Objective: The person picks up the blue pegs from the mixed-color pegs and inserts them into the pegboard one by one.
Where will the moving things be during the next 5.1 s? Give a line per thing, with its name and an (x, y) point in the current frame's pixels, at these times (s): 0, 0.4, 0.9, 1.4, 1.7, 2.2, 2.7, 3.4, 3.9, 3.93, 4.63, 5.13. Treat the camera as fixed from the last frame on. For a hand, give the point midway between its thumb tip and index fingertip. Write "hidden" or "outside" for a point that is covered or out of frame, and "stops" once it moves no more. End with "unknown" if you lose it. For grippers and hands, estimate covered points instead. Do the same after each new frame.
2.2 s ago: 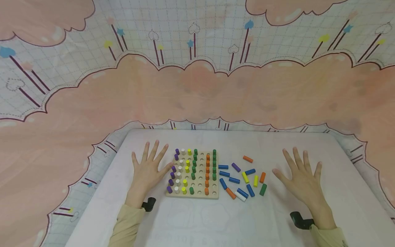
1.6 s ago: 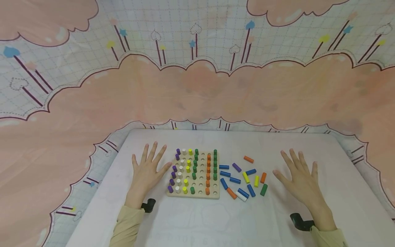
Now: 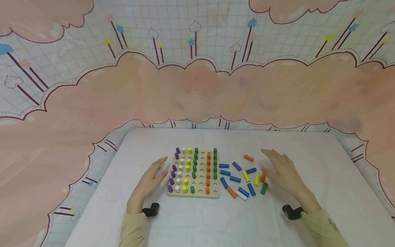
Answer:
blue wooden peg: (251, 170) (251, 170) (251, 170) (251, 170) (251, 170) (250, 171) (249, 169) (242, 161) (234, 156) (233, 155) (217, 149) (210, 148)
left hand: (163, 164) (164, 170) (166, 173) stops
right hand: (257, 160) (254, 160) (250, 164) (247, 167) (244, 170) (243, 172) (243, 171) (236, 163) (228, 157) (227, 156) (213, 150) (206, 148)

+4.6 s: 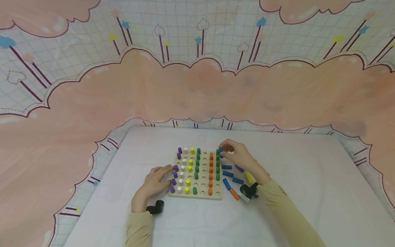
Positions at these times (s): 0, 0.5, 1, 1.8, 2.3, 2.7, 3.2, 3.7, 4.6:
blue wooden peg: (221, 150) (213, 148) (207, 149) (204, 150) stops
right hand: (216, 150) (209, 148) (202, 148) (200, 149) (200, 150) (201, 150) (202, 147) (212, 149) (219, 162)

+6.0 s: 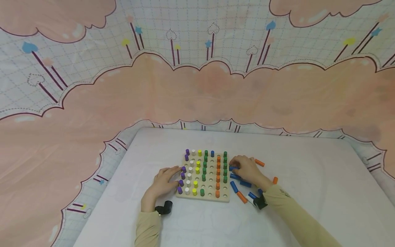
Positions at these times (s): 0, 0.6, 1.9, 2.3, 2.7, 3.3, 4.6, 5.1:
blue wooden peg: (233, 168) (233, 162) (222, 153) (218, 152) (215, 154) (213, 157) stops
right hand: (227, 168) (227, 161) (216, 153) (213, 153) (210, 153) (208, 155) stops

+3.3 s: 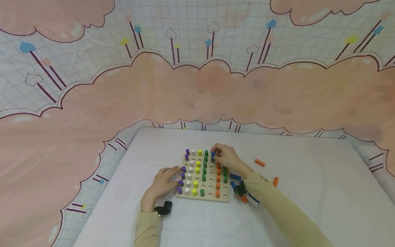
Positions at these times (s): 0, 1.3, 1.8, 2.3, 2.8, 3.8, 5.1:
right hand: (208, 155) (208, 158) (208, 156) (212, 153) (222, 155) (229, 173) (229, 172)

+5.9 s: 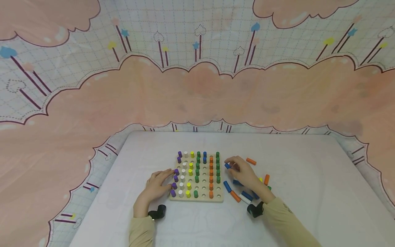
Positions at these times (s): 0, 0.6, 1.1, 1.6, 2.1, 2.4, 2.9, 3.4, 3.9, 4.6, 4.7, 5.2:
blue wooden peg: (228, 166) (222, 162) (215, 160) (210, 160) (206, 162) (206, 164) stops
right hand: (223, 166) (217, 162) (209, 160) (204, 159) (202, 162) (201, 163) (201, 163) (200, 164) (200, 164) (201, 163) (202, 162) (211, 166)

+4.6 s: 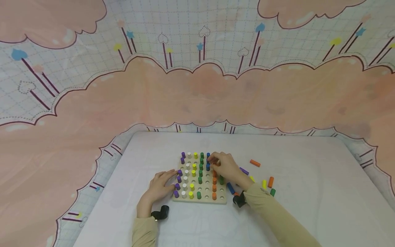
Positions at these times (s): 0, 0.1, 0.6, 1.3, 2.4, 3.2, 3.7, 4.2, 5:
blue wooden peg: (241, 185) (241, 185) (241, 185) (241, 185) (241, 184) (240, 183) (239, 179) (236, 176) (228, 171)
right hand: (205, 163) (206, 163) (215, 167) (230, 177) (234, 183) (232, 183) (232, 179) (230, 176) (222, 172)

